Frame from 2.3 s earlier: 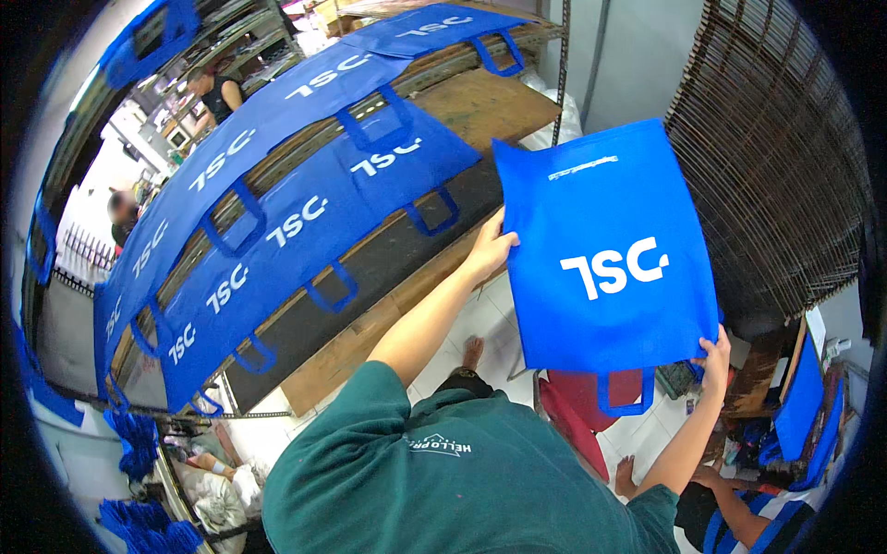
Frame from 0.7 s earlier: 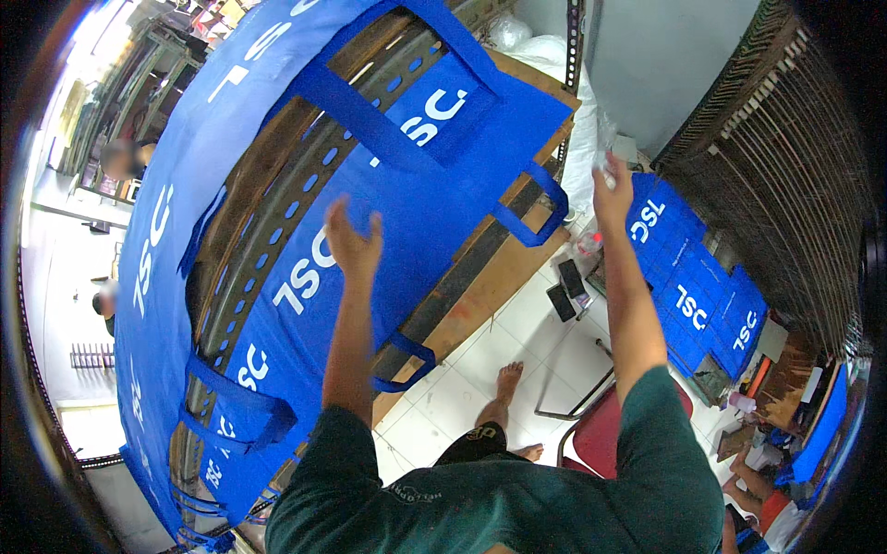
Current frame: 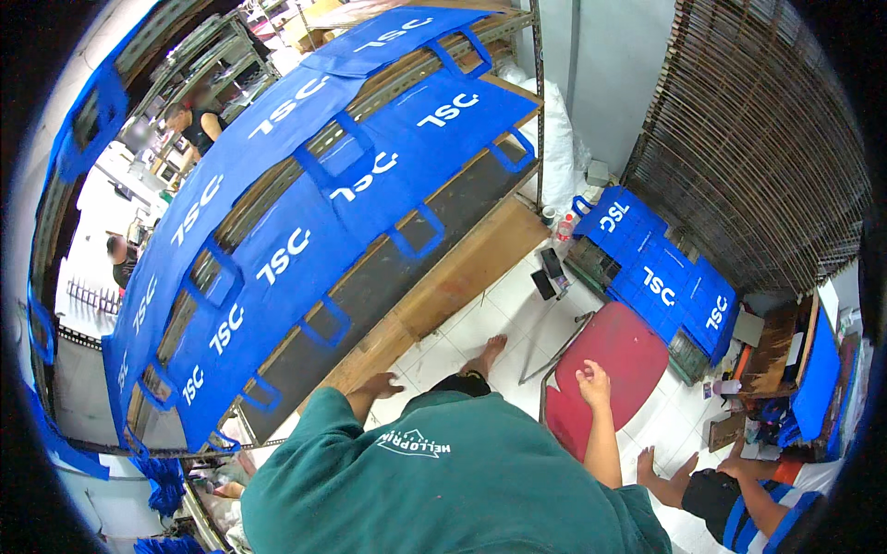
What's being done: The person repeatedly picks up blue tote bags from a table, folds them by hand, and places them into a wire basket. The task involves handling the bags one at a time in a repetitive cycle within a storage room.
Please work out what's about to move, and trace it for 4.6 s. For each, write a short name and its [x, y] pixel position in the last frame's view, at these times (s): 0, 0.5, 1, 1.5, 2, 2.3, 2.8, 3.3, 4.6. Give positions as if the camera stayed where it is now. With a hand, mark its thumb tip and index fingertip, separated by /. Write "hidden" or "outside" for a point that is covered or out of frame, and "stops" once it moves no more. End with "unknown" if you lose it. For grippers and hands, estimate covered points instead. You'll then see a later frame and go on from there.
left hand: [407, 390]/[397, 377] [433, 421]/[429, 406] [349, 488]/[342, 482] [378, 522]/[374, 517] [357, 456]/[353, 449] [400, 465]/[396, 454] [416, 484]/[413, 470] [389, 498]/[384, 487] [386, 512]/[380, 501]
right hand: [578, 373]/[585, 362] [566, 415]/[570, 409] [483, 431]/[490, 418] [445, 480]/[449, 463] [527, 493]/[537, 481] [576, 523]/[581, 518] [573, 504]/[580, 497] [607, 491]/[611, 479] [789, 419]/[760, 398]

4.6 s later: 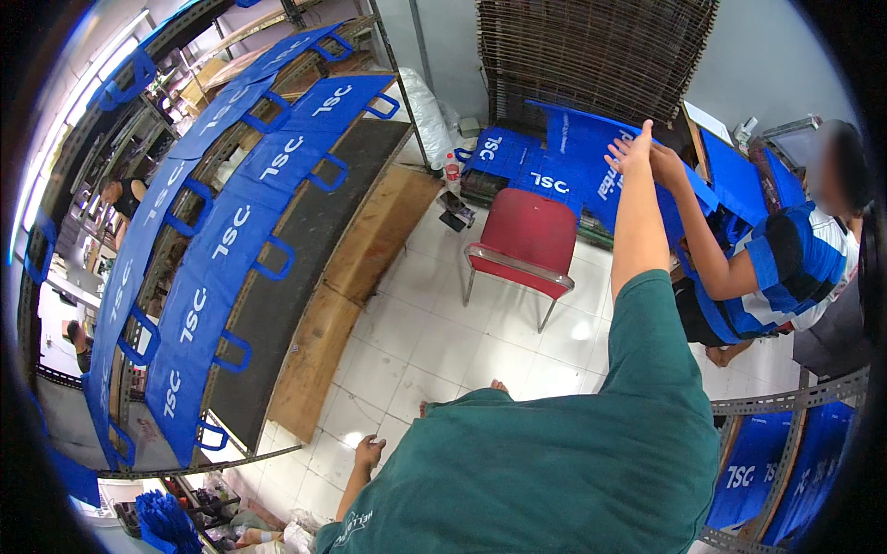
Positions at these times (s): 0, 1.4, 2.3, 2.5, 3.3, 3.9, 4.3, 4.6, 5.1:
blue tote bag with white DSL logo: [603, 163] [300, 336] [273, 474] [319, 467] [253, 414] [249, 405] [247, 401] [246, 400] [235, 418]
left hand: [385, 441]/[376, 436] [216, 247]/[200, 204] [295, 523]/[270, 520] [334, 503]/[319, 506] [275, 444]/[259, 433] [245, 419]/[233, 413] [254, 450]/[245, 454] [262, 444]/[262, 452] [248, 451]/[251, 452]
right hand: [649, 123]/[625, 141] [451, 193]/[441, 202] [336, 343]/[310, 352] [335, 343]/[323, 353] [324, 339]/[307, 329] [301, 361]/[292, 346] [274, 374]/[268, 366] [274, 367]/[269, 359] [274, 367]/[276, 361]

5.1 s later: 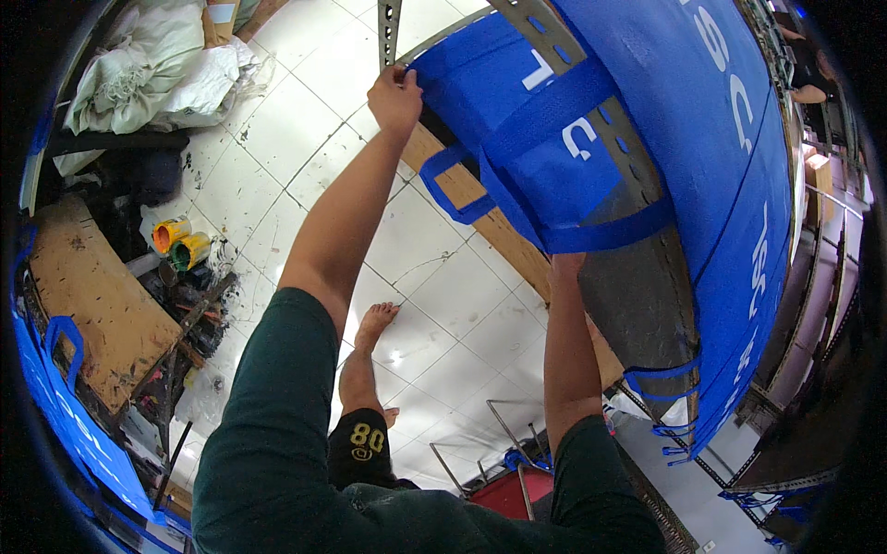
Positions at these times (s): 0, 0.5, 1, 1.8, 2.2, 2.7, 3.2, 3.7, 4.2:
blue tote bag with white DSL logo: [527, 118] [532, 116] outside stops
left hand: [417, 74]/[411, 77] [419, 88]/[403, 82] [339, 375]/[327, 349] [405, 452]/[407, 431] [449, 455]/[459, 436] [450, 478]/[459, 463] [420, 463]/[425, 445] [428, 467]/[438, 449] [396, 488]/[403, 470]
right hand: [564, 226]/[569, 222] [568, 238]/[582, 231] [442, 401]/[445, 395] [475, 528]/[481, 520] [391, 533]/[387, 530] [413, 536]/[413, 532] [415, 530]/[418, 525] [418, 529]/[421, 525] [424, 536]/[428, 531]

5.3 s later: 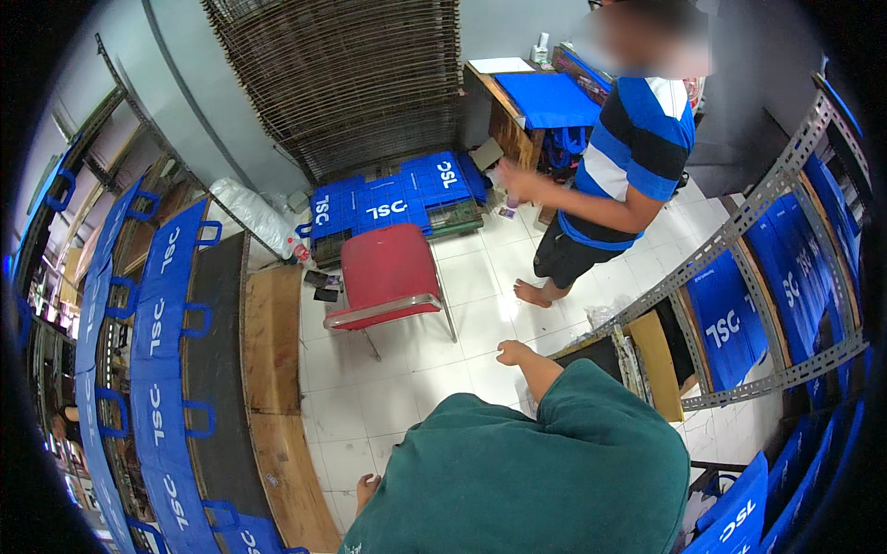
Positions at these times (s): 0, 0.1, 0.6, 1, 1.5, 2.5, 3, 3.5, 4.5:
blue tote bag with white DSL logo: hidden hidden hidden hidden hidden [452, 154] [442, 220] [307, 329] [240, 486]
left hand: [380, 477]/[371, 475] [381, 470]/[372, 466] [380, 467]/[372, 464] [386, 478]/[379, 476] [386, 480]/[379, 476] [388, 478]/[378, 476] [384, 416]/[375, 403] [266, 281]/[263, 273] [223, 551]/[199, 552]
right hand: [499, 359]/[499, 349] [508, 364]/[509, 356] [509, 360]/[508, 351] [497, 356]/[493, 348] [491, 354]/[487, 347] [476, 144]/[476, 165] [442, 164]/[417, 171] [285, 346]/[273, 344] [332, 396]/[315, 404]

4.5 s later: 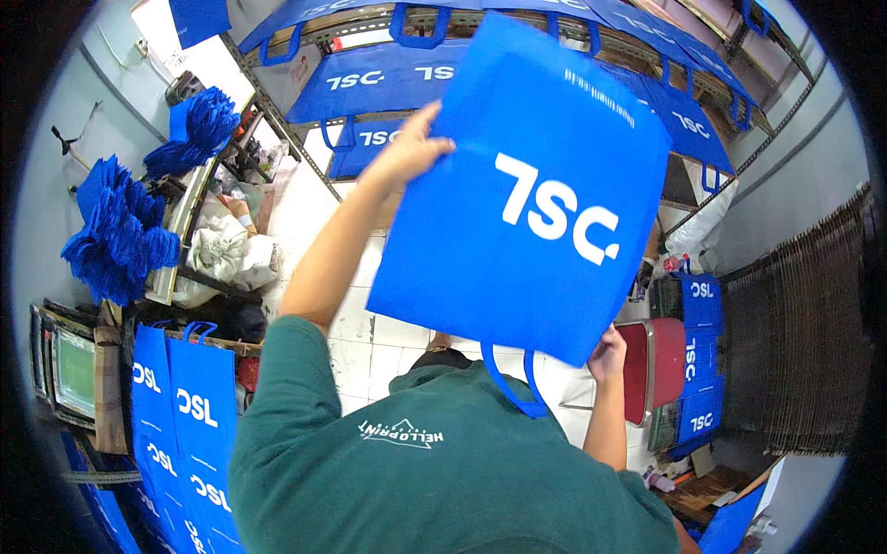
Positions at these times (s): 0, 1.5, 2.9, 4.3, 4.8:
blue tote bag with white DSL logo: [527, 194] [463, 150] [470, 146] stops
left hand: [461, 148]/[449, 105] [376, 224]/[359, 220] [430, 306]/[424, 305] [431, 319]/[425, 314] [515, 345]/[519, 335]
right hand: [607, 337]/[598, 311] [517, 166]/[522, 167] [518, 199]/[516, 205] [531, 316]/[540, 314] [643, 483]/[645, 485]

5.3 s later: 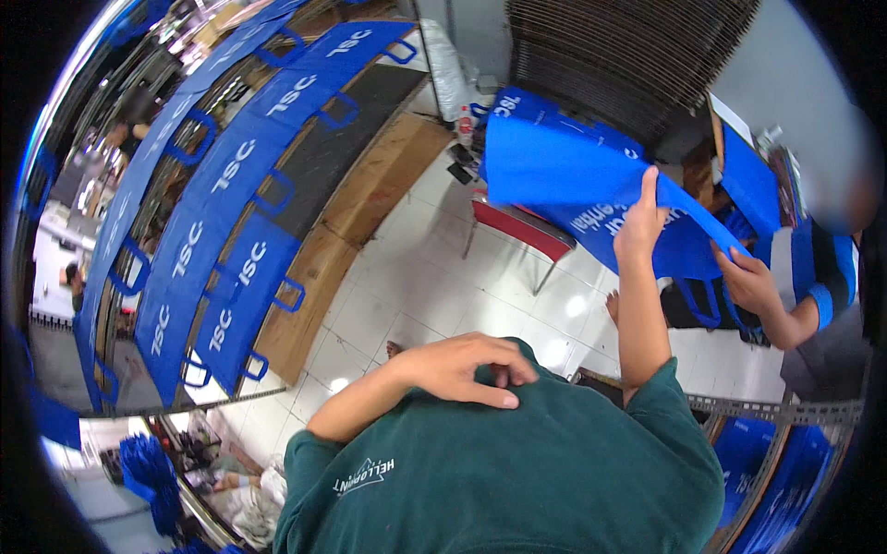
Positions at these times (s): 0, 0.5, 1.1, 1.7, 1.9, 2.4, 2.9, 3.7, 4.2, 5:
blue tote bag with white DSL logo: [603, 194] [429, 140] [272, 225] [376, 245] [393, 256] [355, 221] [301, 197] [296, 209] [296, 198] [296, 198]
left hand: [512, 388]/[531, 360] [427, 105]/[411, 83] [129, 87]/[131, 44] [341, 342]/[337, 324] [351, 321]/[351, 304] [332, 282]/[321, 261] [284, 238]/[271, 233] [281, 244]/[272, 246] [412, 330]/[410, 334] [428, 323]/[422, 317]
right hand: [652, 171]/[648, 166] [448, 172]/[398, 184] [466, 185]/[412, 218] [505, 212]/[485, 188] [489, 196]/[474, 189] [443, 173]/[427, 161] [356, 155]/[347, 149] [346, 169]/[341, 162] [471, 300]/[466, 289] [676, 248]/[651, 236]

